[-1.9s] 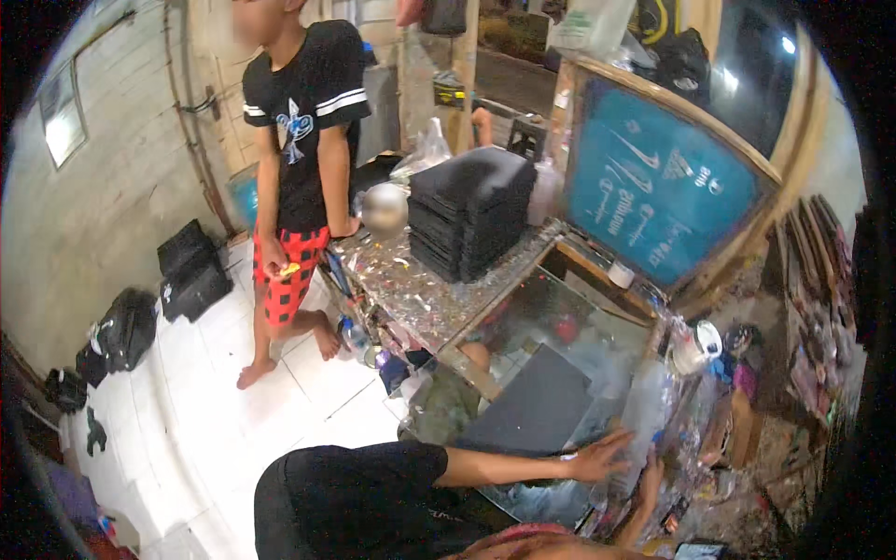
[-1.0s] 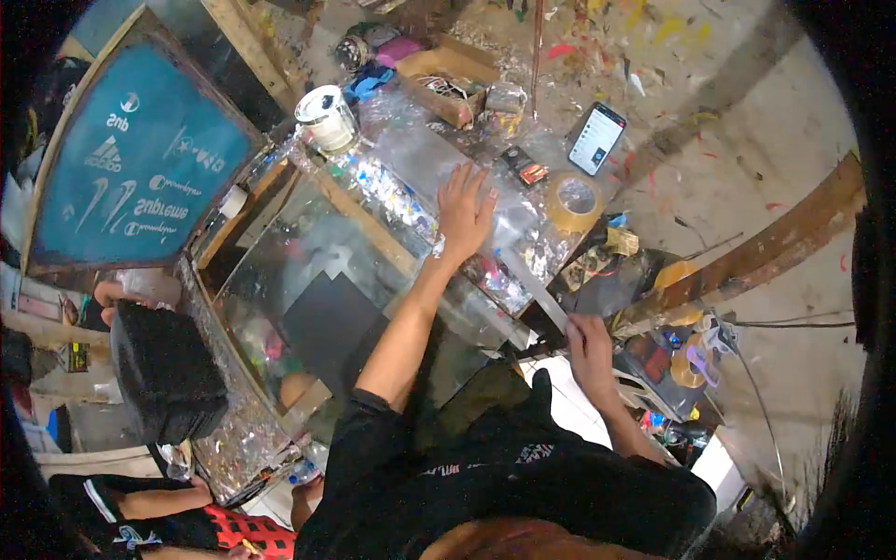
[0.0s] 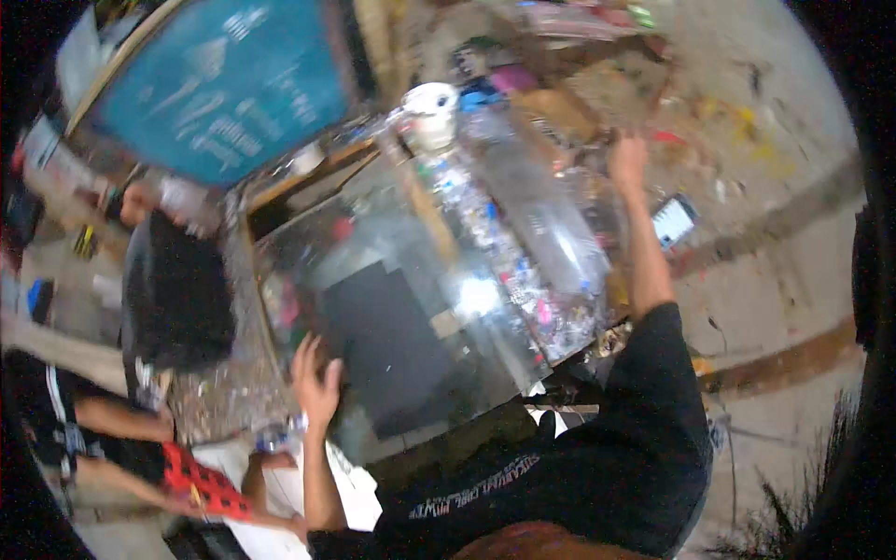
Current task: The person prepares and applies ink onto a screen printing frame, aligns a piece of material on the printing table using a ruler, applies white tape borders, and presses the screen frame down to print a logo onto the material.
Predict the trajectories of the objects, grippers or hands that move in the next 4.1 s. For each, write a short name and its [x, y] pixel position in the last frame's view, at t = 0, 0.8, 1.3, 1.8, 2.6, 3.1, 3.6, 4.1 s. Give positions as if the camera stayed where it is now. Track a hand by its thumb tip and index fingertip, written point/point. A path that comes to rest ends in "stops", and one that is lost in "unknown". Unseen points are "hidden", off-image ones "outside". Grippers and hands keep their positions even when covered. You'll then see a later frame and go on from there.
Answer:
white tape piece: hidden hidden hidden [408, 267] [390, 256] [386, 258] [394, 259] [394, 259]
right hand: [612, 143]/[613, 136] [431, 263]/[423, 261] [430, 259]/[422, 258] [432, 267]/[423, 261] [408, 254]/[400, 250] [414, 266]/[406, 257] [452, 240]/[449, 222] [444, 229]/[439, 215]

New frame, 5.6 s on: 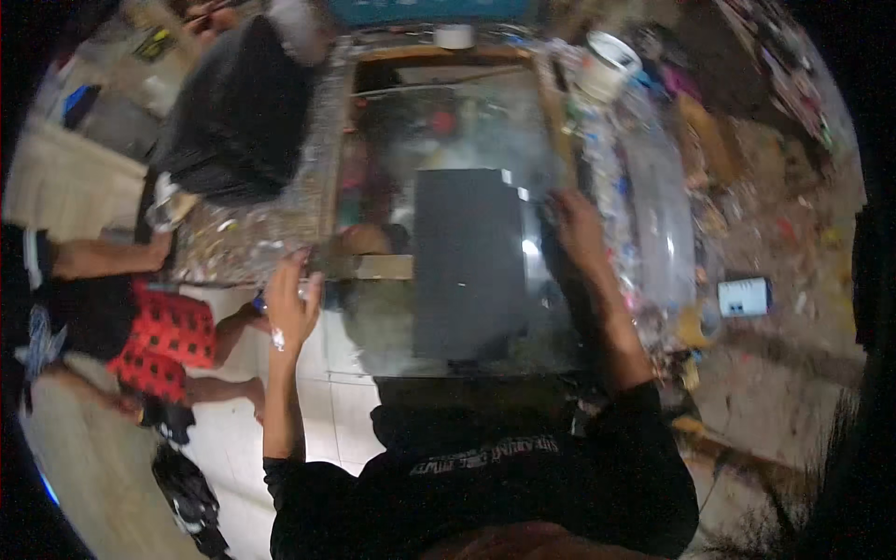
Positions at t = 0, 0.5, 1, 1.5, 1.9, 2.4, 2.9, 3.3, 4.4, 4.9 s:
left hand: [308, 274]/[298, 248] [421, 267]/[421, 219] [423, 265]/[422, 219] [414, 265]/[418, 221] [414, 263]/[415, 219] [423, 263]/[423, 220] stops
right hand: [556, 205]/[550, 191] [523, 196]/[514, 184] [527, 202]/[519, 188] [735, 194]/[742, 193] [730, 196]/[738, 208] [738, 199]/[747, 204] [540, 193]/[534, 183] [539, 202]/[533, 195] [533, 215]/[529, 201] [538, 203]/[522, 191]

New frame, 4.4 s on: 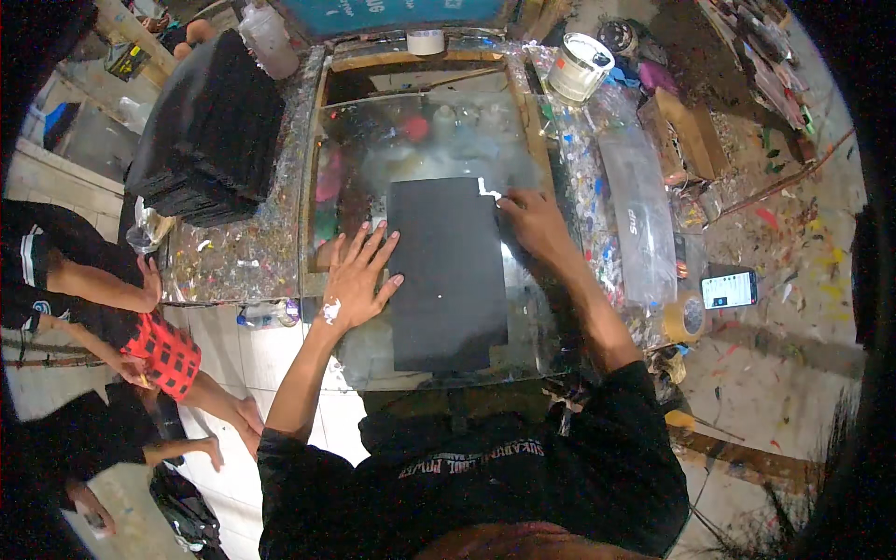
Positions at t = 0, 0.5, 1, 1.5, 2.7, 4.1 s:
right hand: [506, 219]/[502, 205] [511, 206]/[495, 196] [502, 198]/[485, 184] [710, 177]/[716, 169] [531, 269]/[526, 258] [527, 359]/[516, 338]

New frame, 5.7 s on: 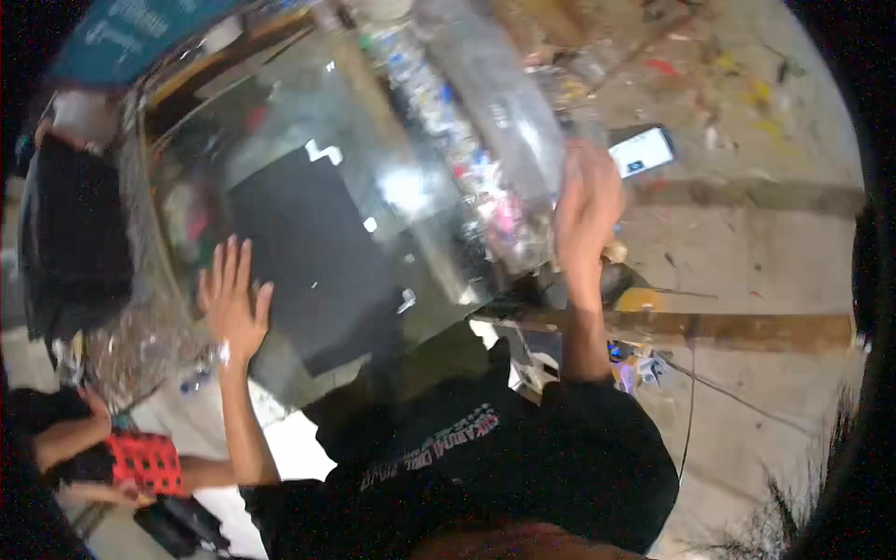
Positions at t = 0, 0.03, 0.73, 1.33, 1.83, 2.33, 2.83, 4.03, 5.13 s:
right hand: [577, 167]/[575, 148] [602, 142]/[601, 124] [605, 72]/[612, 74] [477, 215]/[469, 198] [440, 297]/[420, 282] [438, 323]/[417, 304] [438, 324]/[409, 305] [587, 53]/[609, 58] [430, 316]/[410, 307]

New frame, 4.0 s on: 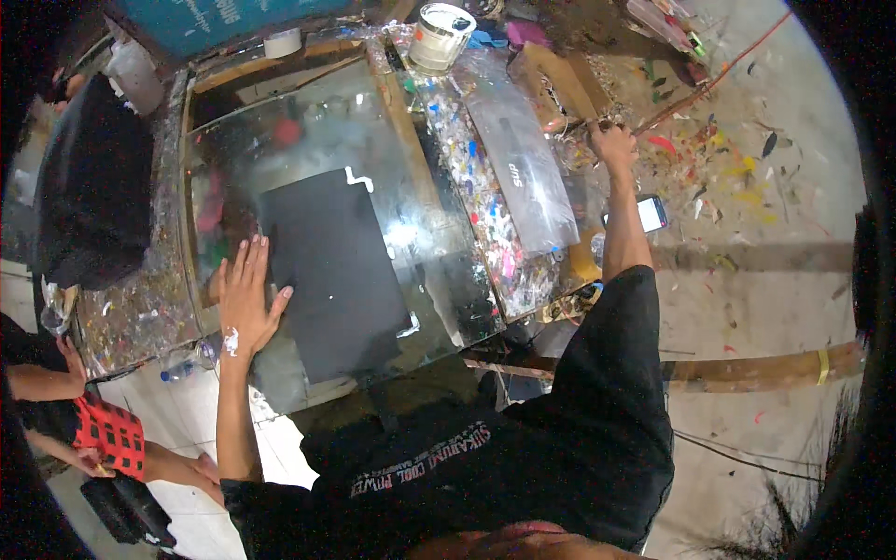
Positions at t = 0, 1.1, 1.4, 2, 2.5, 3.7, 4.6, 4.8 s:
right hand: [589, 121]/[607, 126] [426, 347]/[409, 336] [427, 352]/[407, 337] [433, 364]/[410, 348] [428, 376]/[405, 362] [433, 354]/[409, 337] [446, 349]/[423, 326] [440, 343]/[420, 320]

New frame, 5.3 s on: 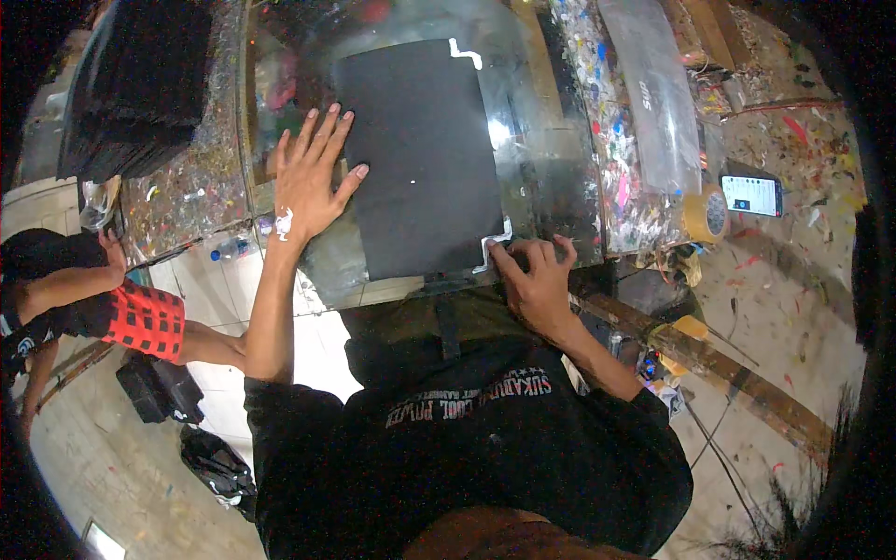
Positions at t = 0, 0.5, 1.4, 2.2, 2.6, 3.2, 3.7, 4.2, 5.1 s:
clear plastic strip: hidden hidden hidden hidden [552, 222] [535, 192] [452, 296] [253, 216] [218, 307]
left hand: [364, 165]/[350, 114] [364, 164]/[350, 112] [369, 172]/[339, 118] [368, 165]/[342, 112] [352, 169]/[327, 117] [383, 211]/[371, 226] [470, 290]/[456, 276] [238, 231]/[234, 223] [193, 346]/[194, 336]
right hand: [514, 271]/[491, 244] [511, 292]/[488, 270] [605, 227]/[616, 223] [610, 246]/[616, 235] [596, 253]/[609, 227] [531, 226]/[543, 247] [410, 369]/[427, 354] [380, 302]/[394, 291] [405, 218]/[426, 221]

